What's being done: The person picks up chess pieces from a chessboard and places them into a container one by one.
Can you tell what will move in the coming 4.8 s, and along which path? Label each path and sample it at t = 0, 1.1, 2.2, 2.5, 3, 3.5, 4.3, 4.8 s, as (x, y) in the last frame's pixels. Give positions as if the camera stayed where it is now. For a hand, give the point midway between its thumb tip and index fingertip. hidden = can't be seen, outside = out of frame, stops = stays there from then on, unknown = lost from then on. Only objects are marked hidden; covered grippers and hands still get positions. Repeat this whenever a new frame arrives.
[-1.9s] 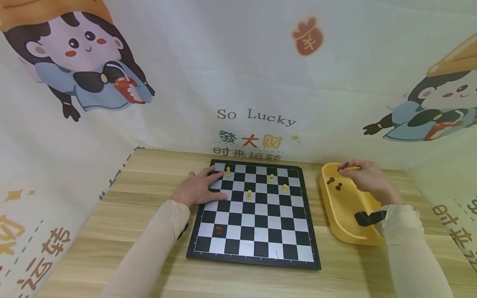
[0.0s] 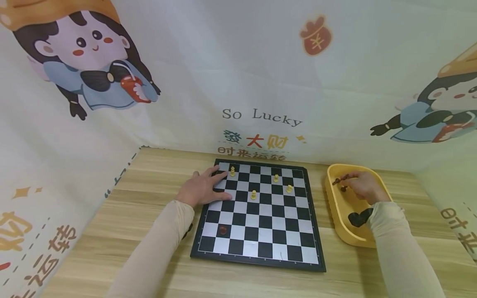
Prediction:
right hand: (327, 179) (316, 166) (265, 182) (252, 189) (234, 205) (223, 216) (218, 225) (219, 225)

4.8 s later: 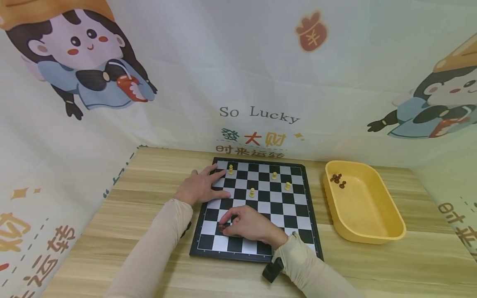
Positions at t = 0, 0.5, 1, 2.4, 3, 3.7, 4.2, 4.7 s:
dark brown chess piece: (221, 227) (223, 227) (222, 226) (250, 205) (265, 195) (306, 175) (330, 168) (347, 161)
right hand: (218, 224) (217, 224) (217, 222) (243, 203) (257, 193) (294, 177) (317, 169) (330, 163)

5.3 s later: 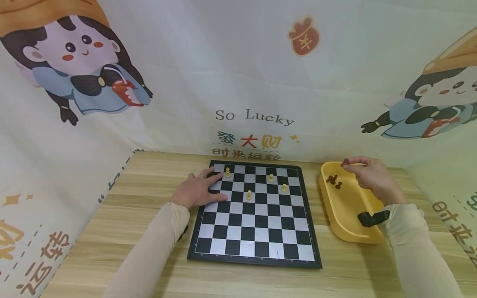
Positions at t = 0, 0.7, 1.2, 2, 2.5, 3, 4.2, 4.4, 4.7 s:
dark brown chess piece: (345, 162) (342, 164) (339, 171) (341, 175) (340, 180) (339, 180) hidden hidden hidden
right hand: (329, 164) (327, 164) (325, 169) (325, 173) (325, 175) (327, 170) (284, 169) (279, 172) (275, 178)

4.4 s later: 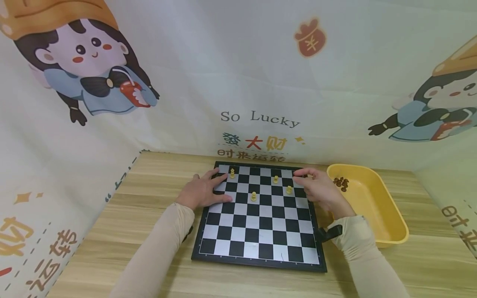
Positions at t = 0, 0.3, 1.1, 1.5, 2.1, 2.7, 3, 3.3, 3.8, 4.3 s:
pale yellow chess pawn: (289, 190) (289, 190) (290, 188) (290, 188) (290, 188) (290, 185) (302, 181) (316, 180) (339, 178) (347, 178)
right hand: (284, 174) (280, 179) (278, 187) (279, 186) (279, 187) (278, 185) (289, 182) (302, 181) (324, 179) (332, 178)

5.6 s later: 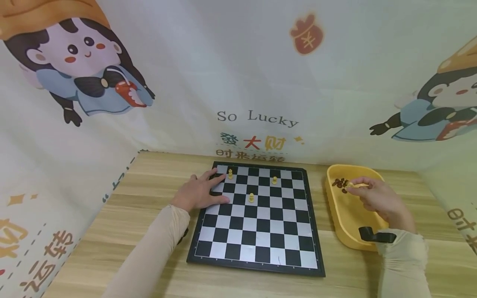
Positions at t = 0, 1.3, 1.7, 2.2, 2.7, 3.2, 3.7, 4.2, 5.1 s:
pale yellow chess pawn: (349, 185) (348, 199) (348, 199) (345, 202) (341, 203) (341, 203) hidden hidden hidden
right hand: (334, 184) (332, 197) (332, 199) (332, 197) (331, 192) (325, 184) (310, 181) (292, 181) (273, 176)

